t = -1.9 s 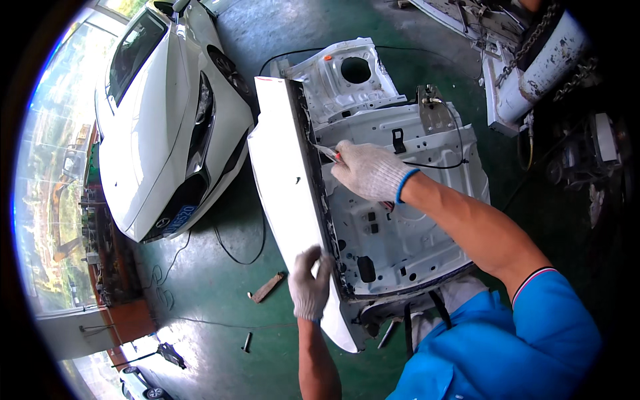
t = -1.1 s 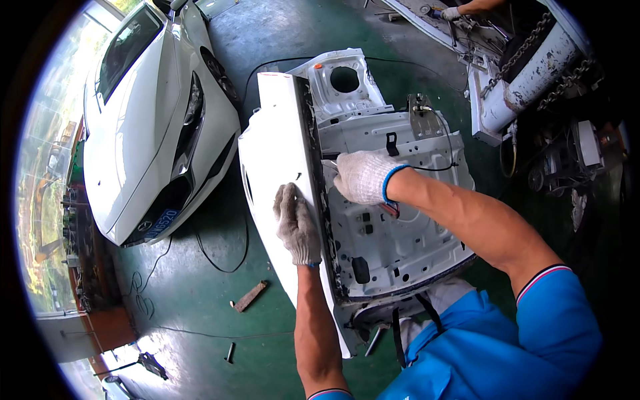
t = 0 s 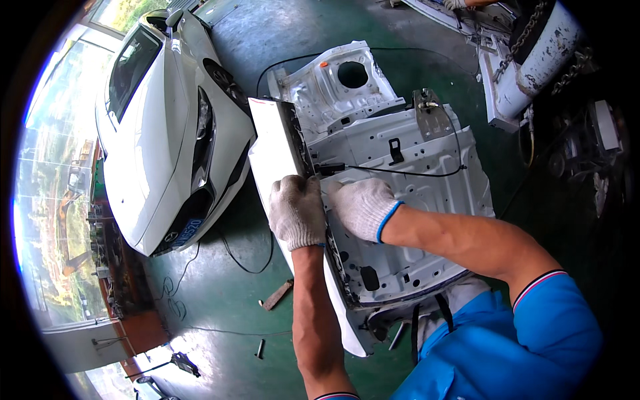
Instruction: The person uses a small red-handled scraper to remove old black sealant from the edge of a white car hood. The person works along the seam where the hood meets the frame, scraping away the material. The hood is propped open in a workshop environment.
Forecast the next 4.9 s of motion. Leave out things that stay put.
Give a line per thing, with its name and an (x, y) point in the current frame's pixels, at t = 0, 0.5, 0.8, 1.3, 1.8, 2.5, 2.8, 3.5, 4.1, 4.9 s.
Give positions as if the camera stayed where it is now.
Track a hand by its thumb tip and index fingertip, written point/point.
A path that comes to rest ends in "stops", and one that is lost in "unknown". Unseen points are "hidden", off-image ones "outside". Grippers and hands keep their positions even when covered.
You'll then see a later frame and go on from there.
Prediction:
red-handled scraper knife: (333, 188) (326, 176) (322, 181) (330, 187) (333, 193) (333, 195) (331, 194) (326, 200) stops
strip of black sealant: hidden (310, 175) (308, 180) (312, 191) (311, 189) (312, 190) (311, 190) stops
left hand: (315, 179)/(303, 186) (313, 181)/(306, 182) (311, 186)/(307, 186) (308, 198)/(304, 197) (309, 198)/(303, 197) (310, 196)/(305, 196) (307, 197)/(303, 198) (306, 198)/(301, 198) (305, 198)/(300, 198) (301, 200)/(299, 201)
right hand: (347, 209)/(345, 193) (344, 186)/(346, 180) (346, 199)/(348, 196) (340, 200)/(351, 190) (344, 208)/(353, 204) (338, 209)/(353, 202) (337, 211)/(348, 205) (330, 213)/(345, 205) (327, 217)/(339, 209) (341, 222)/(346, 210)

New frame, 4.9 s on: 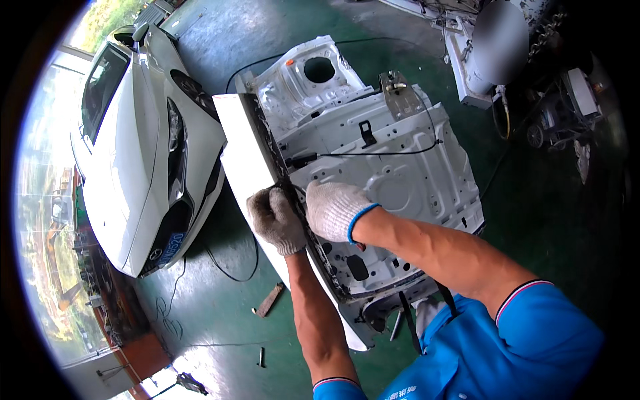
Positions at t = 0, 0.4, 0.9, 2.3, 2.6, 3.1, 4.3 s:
red-handled scraper knife: (303, 194) (302, 194) (310, 188) (304, 180) (305, 185) (326, 216) (405, 216)
strip of black sealant: (281, 185) (284, 189) (278, 187) (279, 187) (279, 187) (271, 209) hidden
left hand: (276, 194)/(274, 195) (275, 193)/(277, 195) (273, 192)/(271, 195) (276, 192)/(273, 195) (276, 194)/(273, 197) (263, 216)/(262, 216) (327, 195)/(310, 183)
right hand: (320, 212)/(324, 199) (311, 207)/(322, 196) (313, 200)/(327, 194) (310, 191)/(325, 183) (315, 201)/(329, 193) (329, 226)/(344, 217) (405, 228)/(415, 223)

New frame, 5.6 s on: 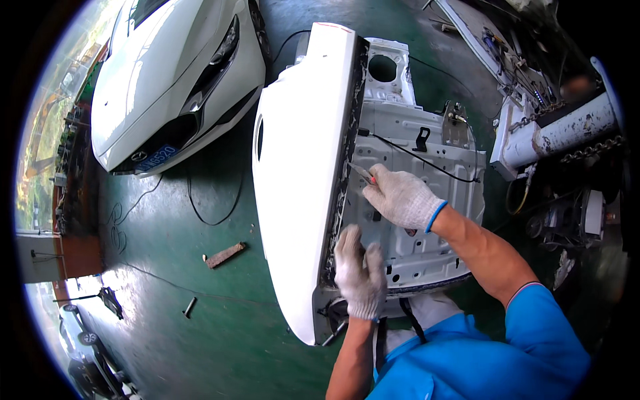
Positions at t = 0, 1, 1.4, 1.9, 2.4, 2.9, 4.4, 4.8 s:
red-handled scraper knife: (371, 179) (363, 184) (365, 186) (354, 203) (354, 196) (358, 188) hidden hidden
left hand: (373, 247)/(356, 230) (391, 210)/(366, 189) (390, 210)/(368, 189) (379, 220)/(358, 203) (378, 212)/(360, 195) (386, 200)/(366, 185) (379, 200)/(359, 189) (379, 216)/(360, 203)
right hand: (370, 187)/(379, 182) (366, 210)/(374, 190) (369, 210)/(379, 191) (368, 226)/(374, 210) (371, 216)/(378, 201) (376, 206)/(381, 188) (380, 212)/(381, 200) (375, 227)/(378, 215)

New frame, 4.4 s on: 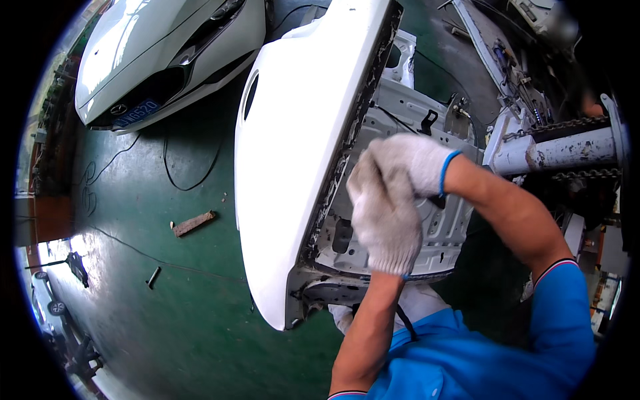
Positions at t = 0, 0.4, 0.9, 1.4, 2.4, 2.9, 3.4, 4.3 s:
red-handled scraper knife: hidden hidden (343, 205) (356, 193) (328, 234) (331, 258) (360, 297) (367, 304)
left hand: (390, 170)/(364, 157) (386, 189)/(362, 174) (366, 224)/(347, 204) (379, 215)/(361, 194) (349, 264)/(333, 247) (327, 337)/(322, 331) (334, 327)/(333, 321) (354, 298)/(360, 286)
right hand: (381, 188)/(382, 176) (372, 205)/(376, 192) (357, 223)/(364, 207) (363, 216)/(370, 198) (341, 246)/(350, 237) (336, 266)/(347, 256) (360, 311)/(364, 294) (371, 312)/(366, 305)

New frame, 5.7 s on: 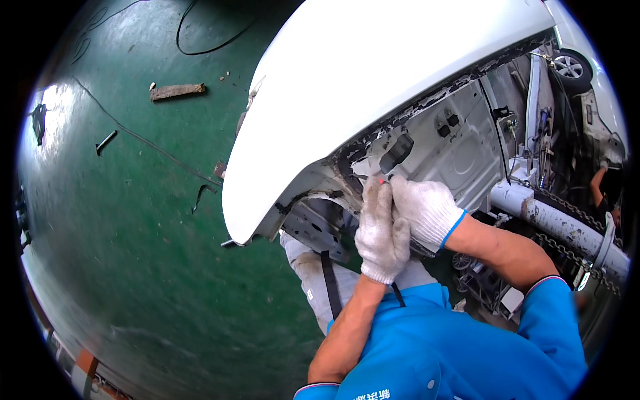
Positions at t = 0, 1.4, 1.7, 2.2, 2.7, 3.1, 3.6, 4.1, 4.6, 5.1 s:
red-handled scraper knife: (381, 181) (379, 166) (378, 169) (374, 167) (377, 179) (368, 172) (379, 175) (386, 181) (390, 195) (385, 178)
left hand: (407, 216)/(385, 185) (402, 194)/(382, 165) (401, 196)/(381, 167) (397, 192)/(376, 164) (407, 205)/(383, 176) (409, 201)/(386, 174) (397, 209)/(383, 179) (407, 211)/(389, 183) (411, 222)/(394, 194) (410, 206)/(389, 180)
right hand: (399, 208)/(404, 194) (395, 192)/(401, 176) (390, 194)/(397, 179) (391, 191)/(395, 177) (394, 200)/(401, 186) (388, 196)/(399, 183) (397, 203)/(402, 189) (397, 210)/(405, 194) (404, 219)/(410, 202) (397, 204)/(403, 188)

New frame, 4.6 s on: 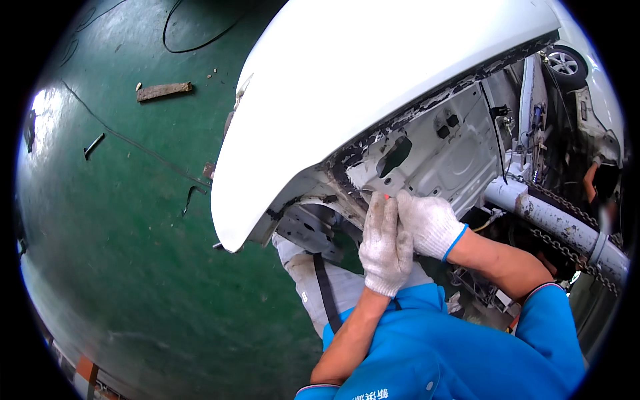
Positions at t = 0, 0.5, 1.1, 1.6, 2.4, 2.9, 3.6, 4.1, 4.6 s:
red-handled scraper knife: (386, 197) (382, 180) (383, 190) (374, 183) (388, 187) (375, 186) (383, 182) (379, 189) (377, 181)
left hand: (409, 227)/(391, 197) (409, 211)/(386, 183) (407, 222)/(388, 194) (401, 211)/(378, 184) (414, 216)/(391, 187) (394, 218)/(377, 189) (408, 211)/(387, 183) (401, 217)/(382, 190) (400, 210)/(381, 184)
right hand: (401, 221)/(406, 204) (393, 206)/(400, 190) (401, 215)/(405, 199) (389, 205)/(395, 189) (397, 207)/(404, 192) (393, 209)/(396, 196) (395, 201)/(401, 188) (396, 206)/(399, 193) (389, 202)/(393, 188)

